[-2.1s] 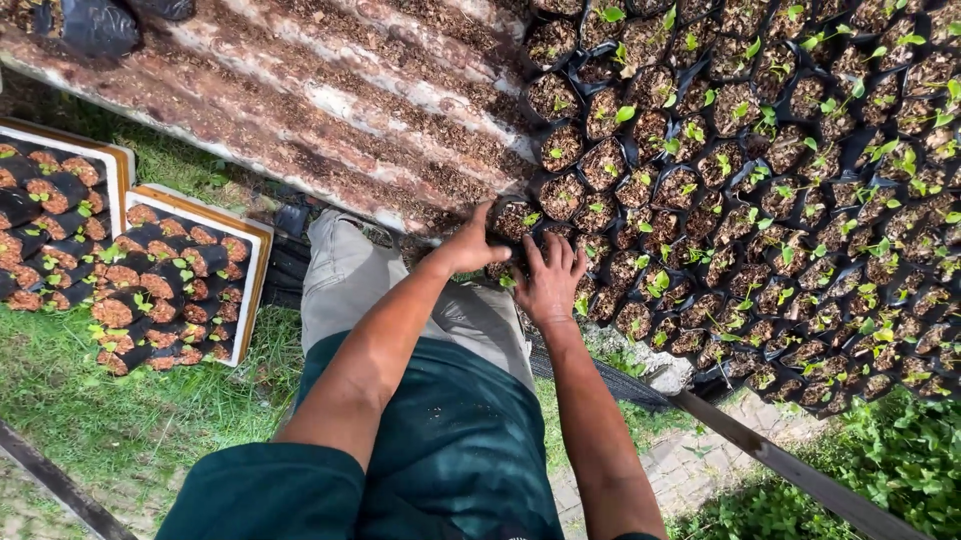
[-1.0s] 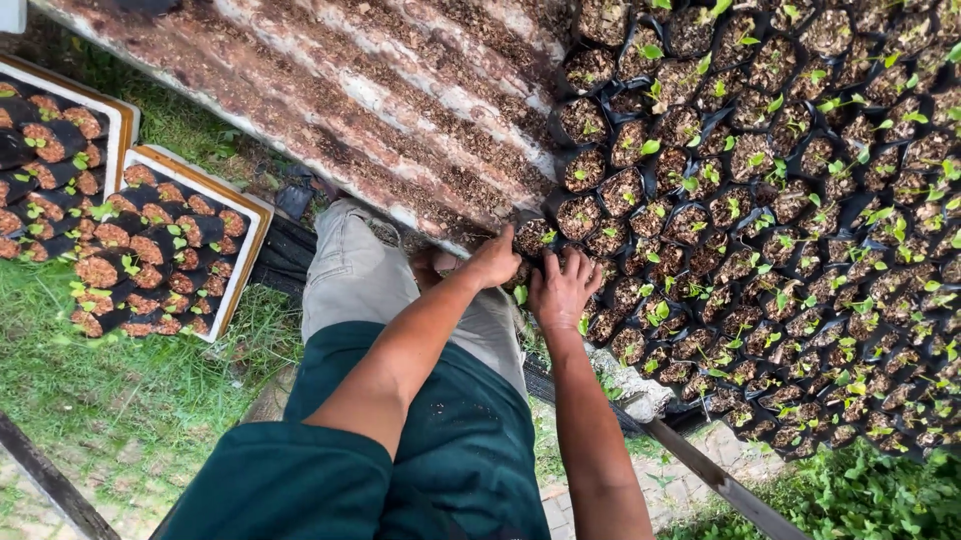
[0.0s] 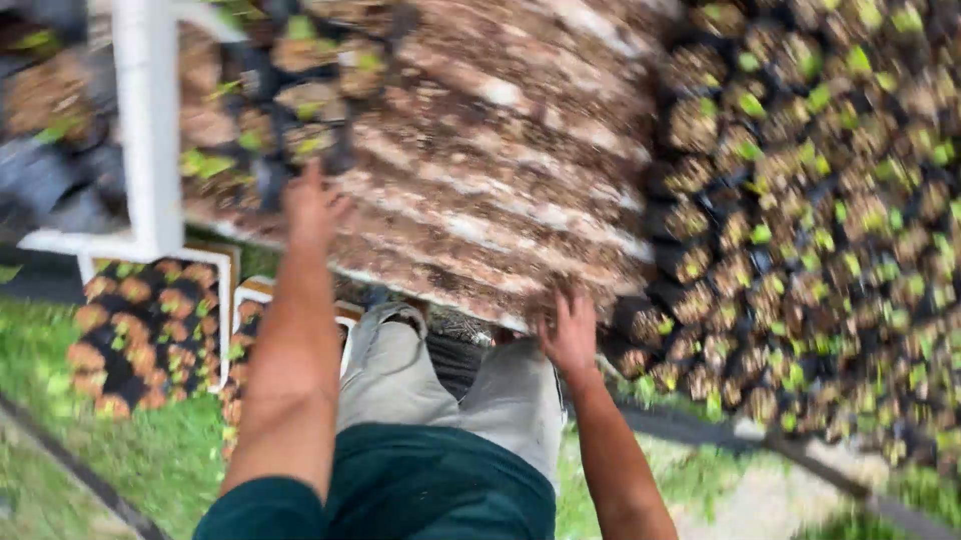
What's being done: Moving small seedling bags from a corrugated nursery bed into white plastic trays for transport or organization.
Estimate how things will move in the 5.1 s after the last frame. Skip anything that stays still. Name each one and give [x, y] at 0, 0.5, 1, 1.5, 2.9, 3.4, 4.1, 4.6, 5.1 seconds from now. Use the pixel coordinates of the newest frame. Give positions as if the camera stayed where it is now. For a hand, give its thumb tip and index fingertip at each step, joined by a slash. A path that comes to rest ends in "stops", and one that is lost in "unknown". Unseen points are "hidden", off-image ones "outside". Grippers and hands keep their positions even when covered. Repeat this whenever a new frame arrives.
black seedling bag: [311, 144] [551, 242] [653, 283] [664, 292] [651, 277] stops
black seedling bag with pale soil: hidden hidden hidden [265, 124] [645, 238] stops
black seedling bag: hidden hidden hidden [359, 54] [359, 54] [359, 54] [567, 142] [653, 193] [638, 187]
left hand: [309, 163]/[322, 169] [503, 259]/[504, 260] [619, 284]/[616, 272] [638, 287]/[635, 274] [640, 225]/[629, 210] [486, 141]/[487, 143] [541, 163]/[536, 173] [634, 210]/[625, 219] [362, 13]/[376, 37]
right hand: [541, 319]/[556, 289] [546, 294]/[559, 269] [568, 293]/[589, 270] [530, 277]/[552, 244] [507, 287]/[515, 265] [515, 286]/[530, 259] [511, 279]/[521, 252] [513, 284]/[522, 253] [515, 288]/[527, 250]

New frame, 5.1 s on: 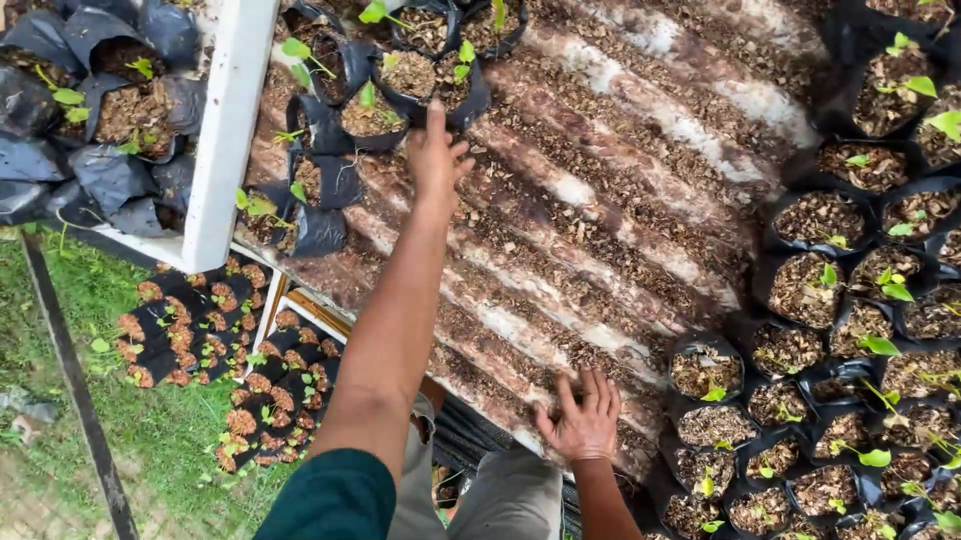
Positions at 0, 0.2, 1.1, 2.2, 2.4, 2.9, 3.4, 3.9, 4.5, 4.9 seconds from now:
black seedling bag: [458, 87] [461, 85] [754, 314] [721, 321] stops
black seedling bag: hidden hidden hidden [437, 252] [610, 239] [735, 252] [746, 265] stops
black seedling bag with pale soil: [407, 75] [407, 75] [407, 75] [407, 75] [407, 75] [407, 75] [407, 75] [512, 141] [757, 187] [775, 208]
left hand: [439, 106]/[452, 126] [450, 104]/[453, 116] [726, 324]/[715, 326] [410, 265]/[403, 265] [573, 241]/[579, 241] [721, 275]/[700, 282] [470, 134]/[471, 147] [501, 165]/[508, 172] [731, 212]/[744, 149] [742, 214]/[769, 168]

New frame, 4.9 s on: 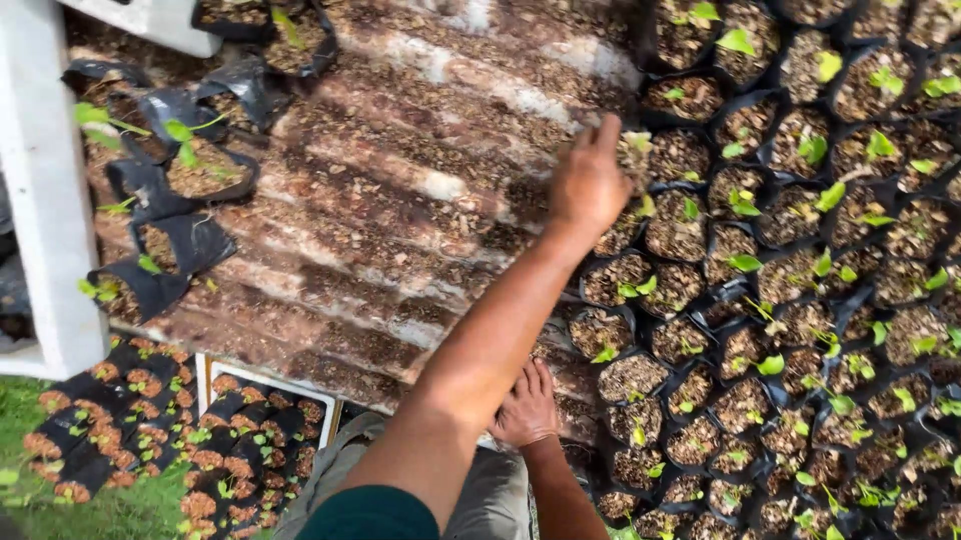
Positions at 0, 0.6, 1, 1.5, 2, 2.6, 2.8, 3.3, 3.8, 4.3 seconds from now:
black seedling bag: [297, 42] [303, 53] [505, 57] [632, 74] [634, 79] [626, 88] stops
black seedling bag: outside outside outside outside outside outside outside outside [637, 11] [637, 11]
left hand: [608, 171]/[616, 122] [286, 70]/[305, 83] [476, 84]/[488, 90] [609, 84]/[580, 88] [626, 95]/[603, 109] [291, 3]/[310, 16] [322, 20]/[334, 26] [621, 33]/[612, 58] [478, 45]/[469, 53] [262, 37]/[272, 38]
right hand: [482, 408]/[492, 373] [472, 404]/[485, 365] [472, 402]/[482, 360] [473, 401]/[482, 361] [474, 402]/[481, 361] [472, 404]/[486, 364] [470, 404]/[481, 361] [474, 401]/[481, 361] [480, 402]/[487, 359] [482, 283]/[504, 247]

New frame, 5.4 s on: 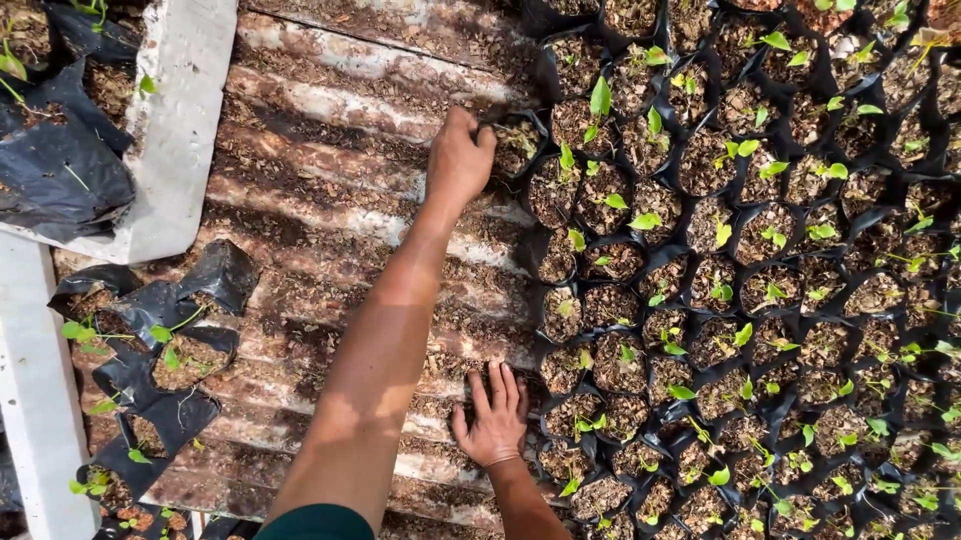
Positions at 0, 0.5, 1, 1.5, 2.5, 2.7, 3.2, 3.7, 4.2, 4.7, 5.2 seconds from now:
black seedling bag: [514, 145] [534, 116] [533, 124] stops
black seedling bag with dark soil: hidden hidden hidden [137, 196] [524, 38] stops
black seedling bag: [219, 278] [219, 278] [219, 278] [219, 278] [219, 278] [219, 278] [203, 274] [270, 230] outside outside outside
left hand: [486, 130]/[480, 129] [535, 141]/[512, 120] [237, 199]/[183, 189] [199, 211]/[143, 228] [543, 60]/[495, 32] [484, 88]/[454, 70] [229, 292]/[205, 304] [297, 251]/[289, 246] [470, 34]/[484, 7] [513, 15]/outside outside

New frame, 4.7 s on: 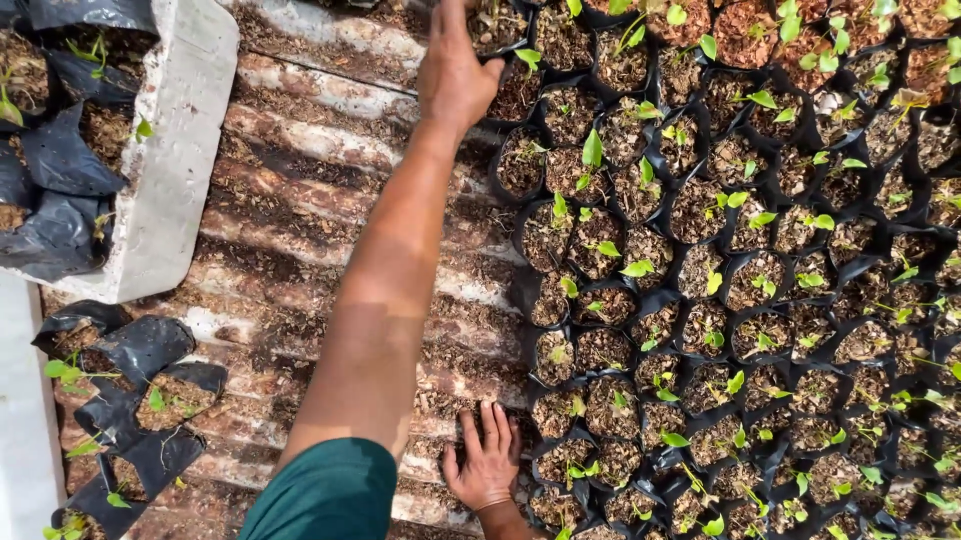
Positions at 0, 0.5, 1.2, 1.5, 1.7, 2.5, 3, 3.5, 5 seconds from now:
black seedling bag: [177, 399] [177, 399] [181, 399] [187, 390] [202, 404] outside outside outside outside
black seedling bag: [93, 521] [93, 521] [93, 521] [93, 521] [93, 521] [93, 521] [93, 521] [93, 521] outside
left hand: [497, 63]/outside [473, 30]/[445, 22] [211, 420]/[196, 423] [171, 416]/[163, 436] [183, 437]/[178, 452] outside outside outside outside
right hand: [448, 451]/[465, 410] [447, 449]/[465, 408] [447, 451]/[471, 410] [445, 449]/[465, 410] [450, 446]/[463, 413] outside outside outside outside

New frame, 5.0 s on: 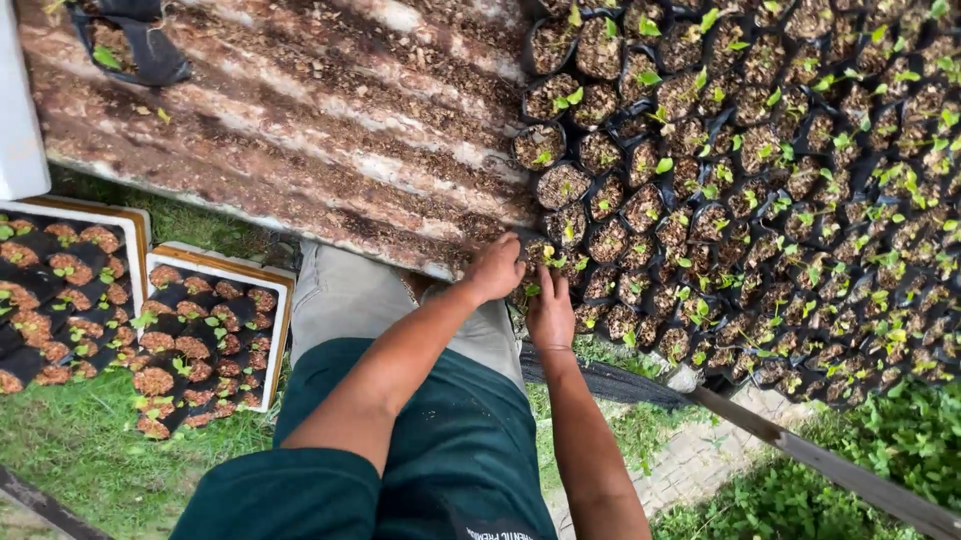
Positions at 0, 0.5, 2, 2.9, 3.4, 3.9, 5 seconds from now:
black seedling bag: [131, 51] [131, 51] [485, 274] stops
black seedling bag: hidden hidden hidden [116, 14] [446, 185] [524, 225] [523, 226]
black seedling bag: outside outside outside outside outside outside [401, 112]
left hand: [523, 260]/[518, 254] [287, 152]/[285, 154] [475, 284]/[461, 277] [101, 32]/[126, 43] [419, 187]/[419, 192] [518, 233]/[511, 234] [373, 128]/[371, 128]
right hand: [534, 296]/[540, 263] [535, 300]/[550, 264] [524, 305]/[536, 269] [398, 209]/[419, 182] stops

